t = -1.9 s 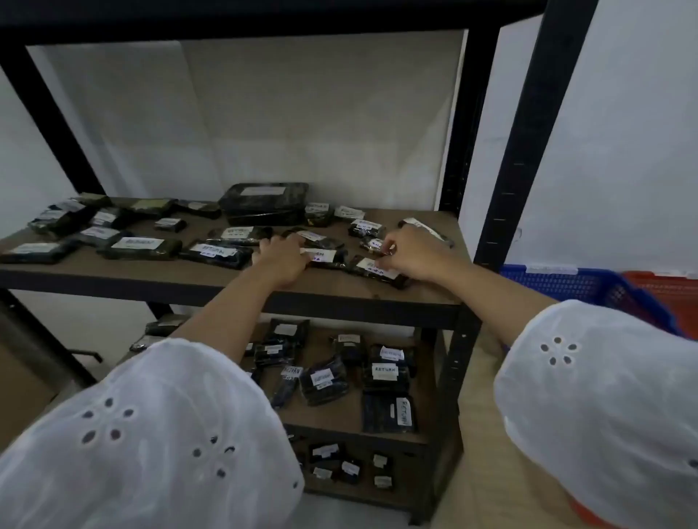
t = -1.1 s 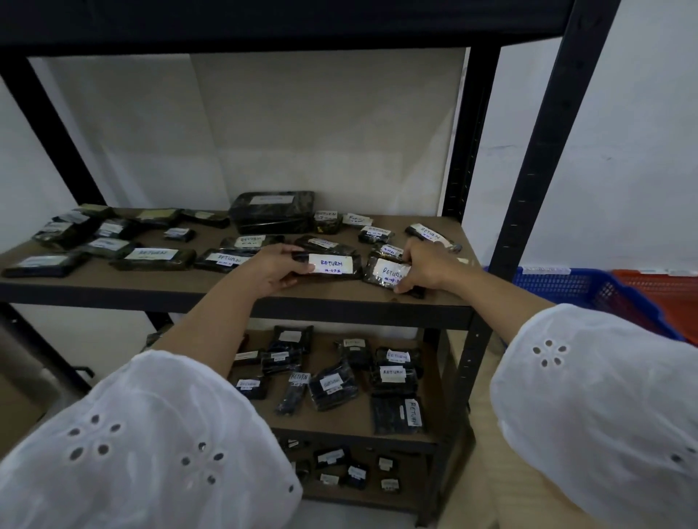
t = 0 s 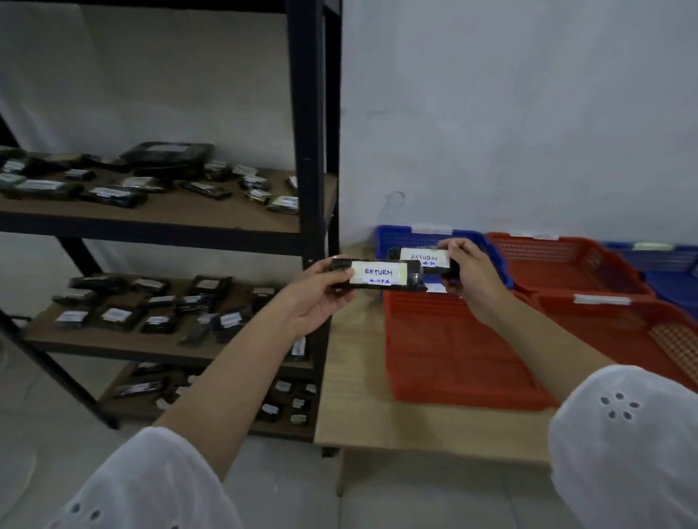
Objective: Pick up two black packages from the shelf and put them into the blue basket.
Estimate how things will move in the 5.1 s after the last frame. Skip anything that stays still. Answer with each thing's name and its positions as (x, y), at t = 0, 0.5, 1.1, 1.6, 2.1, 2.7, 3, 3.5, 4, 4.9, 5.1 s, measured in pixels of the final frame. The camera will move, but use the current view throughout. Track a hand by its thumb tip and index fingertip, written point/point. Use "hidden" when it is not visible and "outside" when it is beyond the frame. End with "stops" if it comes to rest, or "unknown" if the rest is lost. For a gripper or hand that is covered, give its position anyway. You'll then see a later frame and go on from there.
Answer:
long black package with RETURN label: (377, 274) (423, 240) (396, 239) (395, 244) (402, 264) stops
black package with RETURN label: (423, 259) (457, 243) (400, 247) (398, 251) stops
left hand: (353, 274)/(351, 260) (401, 239)/(400, 231) (380, 239)/(379, 232) (381, 239)/(379, 233) (382, 250)/(373, 243) (380, 250)/(365, 240) (387, 244)/(379, 232) (351, 267)/(350, 240) (227, 225)/(225, 202) (203, 185)/(201, 180) (202, 190)/(197, 170)
right hand: (448, 244)/(436, 249) (452, 237)/(451, 232) (412, 254)/(411, 250) (414, 234)/(407, 245) (411, 259)/(413, 264) (406, 255)/(428, 261) (412, 235)/(426, 223) (378, 267)/(382, 243) (240, 227)/(250, 208) (260, 189)/(271, 188) (259, 194)/(277, 195)

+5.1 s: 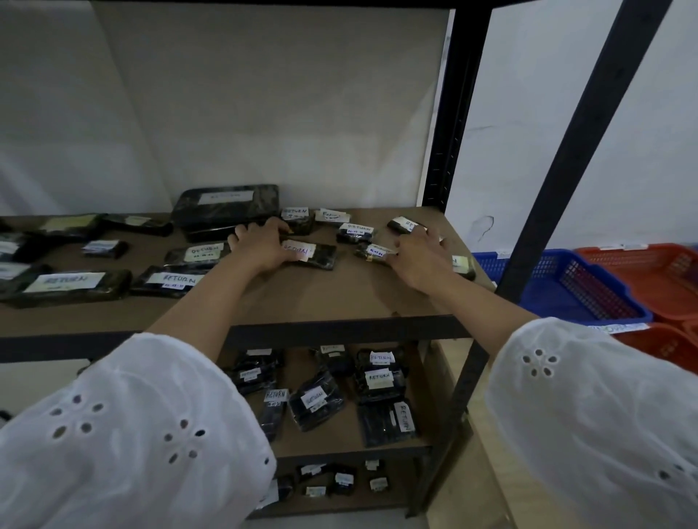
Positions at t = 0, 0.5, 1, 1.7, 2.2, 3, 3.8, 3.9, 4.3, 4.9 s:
flat black package with RETURN label: (308, 253) (298, 256) (407, 387) (642, 354) (545, 299) (521, 307) (519, 315) (516, 316) (506, 320) (511, 317)
small black package with Return label: (376, 253) (369, 237) (480, 338) (671, 328) (561, 300) (497, 306) stops
left hand: (301, 252)/(283, 224) (276, 252)/(274, 231) (327, 377)/(330, 344) (582, 351)/(571, 326) (514, 300)/(506, 286) (494, 307)/(494, 293) (493, 310)/(479, 303) (493, 309)/(481, 304) (501, 311)/(480, 304) (542, 308)/(520, 290)
right hand: (386, 251)/(398, 247) (373, 248)/(382, 231) (492, 331)/(485, 327) (670, 321)/(672, 323) (562, 300)/(553, 294) (504, 305)/(508, 309) (524, 313)/(524, 310) (520, 313)/(520, 312) (514, 316)/(520, 314) (573, 304)/(571, 283)

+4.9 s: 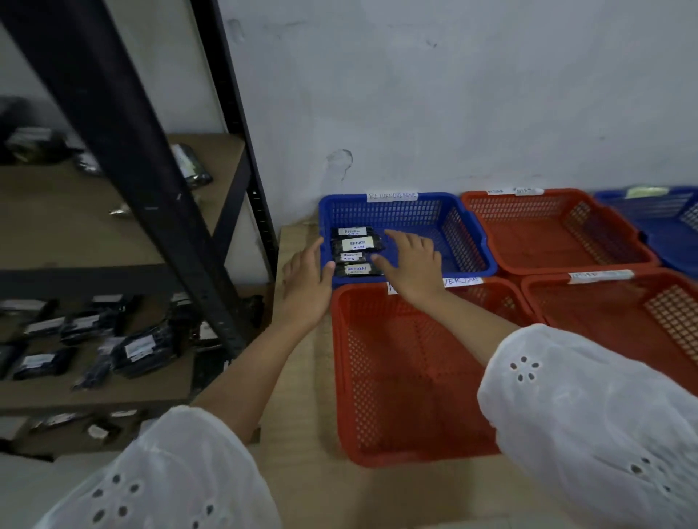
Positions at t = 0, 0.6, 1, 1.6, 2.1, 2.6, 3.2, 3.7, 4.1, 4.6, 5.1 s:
small black package with white RETURN label: (87, 164) (87, 164) (87, 164) (87, 164) (106, 176) (23, 181) outside (138, 407) (342, 318) (370, 240) (351, 249)
black package with yellowish RETURN label: (162, 202) (162, 202) (162, 202) (162, 202) (156, 200) (158, 199) (42, 225) (268, 341) (416, 291) (418, 227) (386, 262)
left hand: (330, 257)/(319, 236) (131, 410)/(127, 356) outside (50, 165)/(73, 146) (95, 161)/(116, 154) (39, 189)/(27, 163) outside (111, 402)/(132, 366) (328, 310)/(335, 289) (359, 236)/(360, 226) (340, 243)/(339, 234)
right hand: (374, 253)/(387, 229) (215, 376)/(230, 307) outside/(16, 227) (112, 201)/(149, 173) (151, 200)/(178, 180) (143, 202)/(185, 179) (48, 230)/(69, 214) (299, 334)/(288, 324) (436, 294)/(429, 287) (432, 225)/(432, 224) (398, 256)/(395, 257)

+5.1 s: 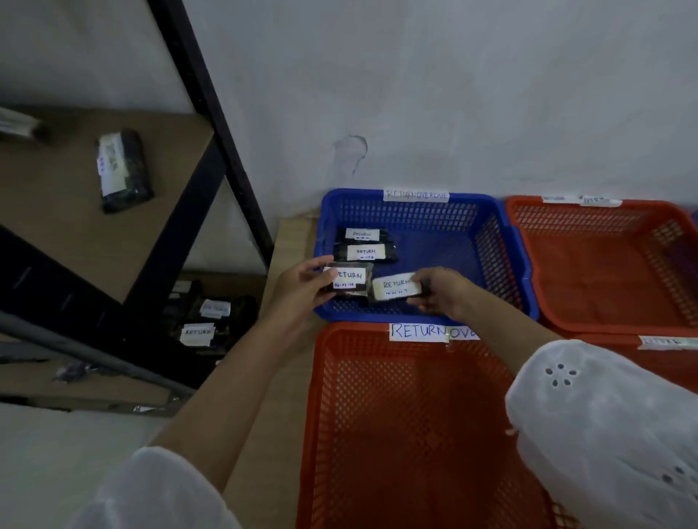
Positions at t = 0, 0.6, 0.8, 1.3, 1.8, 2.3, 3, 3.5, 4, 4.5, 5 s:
small black package with white RETURN label: (349, 278) (342, 278) (342, 278) (350, 276) (405, 237) stops
black package with yellowish RETURN label: (397, 287) (367, 299) (359, 305) stops
left hand: (334, 270)/(335, 258) (329, 272)/(330, 260) (329, 272)/(329, 260) (335, 268)/(335, 256) (332, 247)/(320, 226) (326, 252)/(322, 235) (332, 258)/(331, 229) (164, 521)/(151, 527) outside outside outside
right hand: (412, 281)/(409, 281) (380, 290)/(381, 295) (373, 297)/(381, 306) (365, 255)/(359, 268) (409, 235)/(418, 237) (407, 229)/(411, 237) (393, 240)/(406, 221) (258, 468)/(285, 388) outside outside (5, 119)/(47, 131)

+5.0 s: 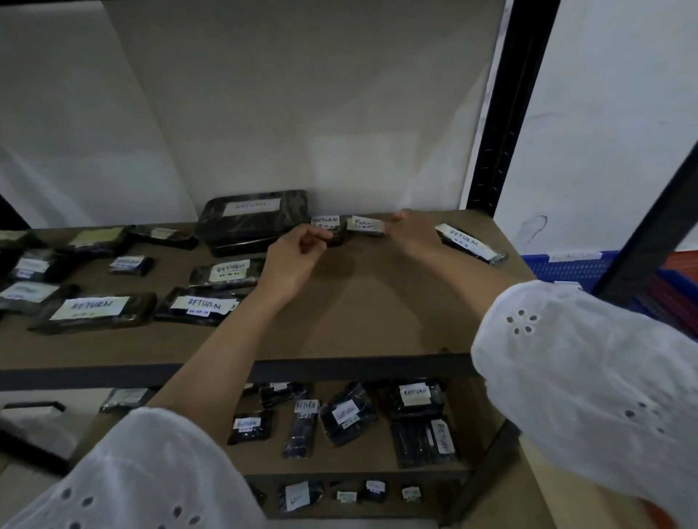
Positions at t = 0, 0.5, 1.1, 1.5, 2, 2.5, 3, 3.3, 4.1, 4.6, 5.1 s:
small square black package with RETURN label: (326, 228) (331, 230) (347, 232) (317, 258) (371, 360) outside (686, 315) (635, 293) (584, 294) (587, 302) (572, 315)
small thin package with Return label: (365, 226) (378, 230) (396, 229) (381, 251) (448, 331) outside outside (680, 295) (572, 301) (584, 295) (584, 295)
left hand: (323, 242)/(332, 235) (332, 219)/(321, 198) (359, 248)/(342, 213) (343, 284)/(317, 238) (408, 392)/(391, 326) outside (688, 312)/(680, 284) (641, 286)/(618, 282) (583, 288)/(576, 285) (578, 288)/(576, 278) (547, 305)/(544, 288)
right hand: (385, 223)/(388, 229) (380, 232)/(395, 222) (404, 231)/(411, 231) (392, 256)/(397, 257) (474, 335)/(464, 332) outside outside outside/(697, 294) (586, 293)/(593, 299) (595, 298)/(596, 299) (579, 311)/(582, 311)

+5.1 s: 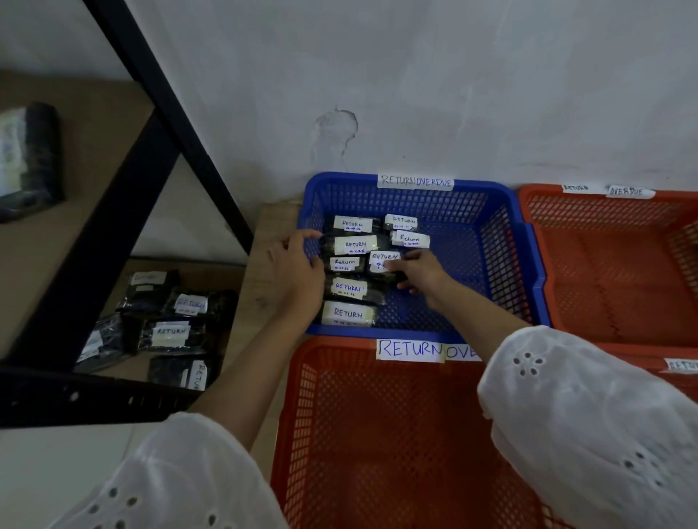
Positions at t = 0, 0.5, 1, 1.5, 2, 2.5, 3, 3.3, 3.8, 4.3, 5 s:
long narrow black package with RETURN label: (27, 160) (27, 160) (27, 160) (27, 160) (27, 160) (12, 146) outside outside outside outside (92, 459)
left hand: (312, 254)/(317, 230) (315, 254)/(321, 232) (282, 291)/(288, 255) outside outside outside outside outside outside outside outside
right hand: (384, 261)/(402, 259) (392, 250)/(412, 253) (340, 284)/(369, 236) outside outside outside outside outside outside outside outside

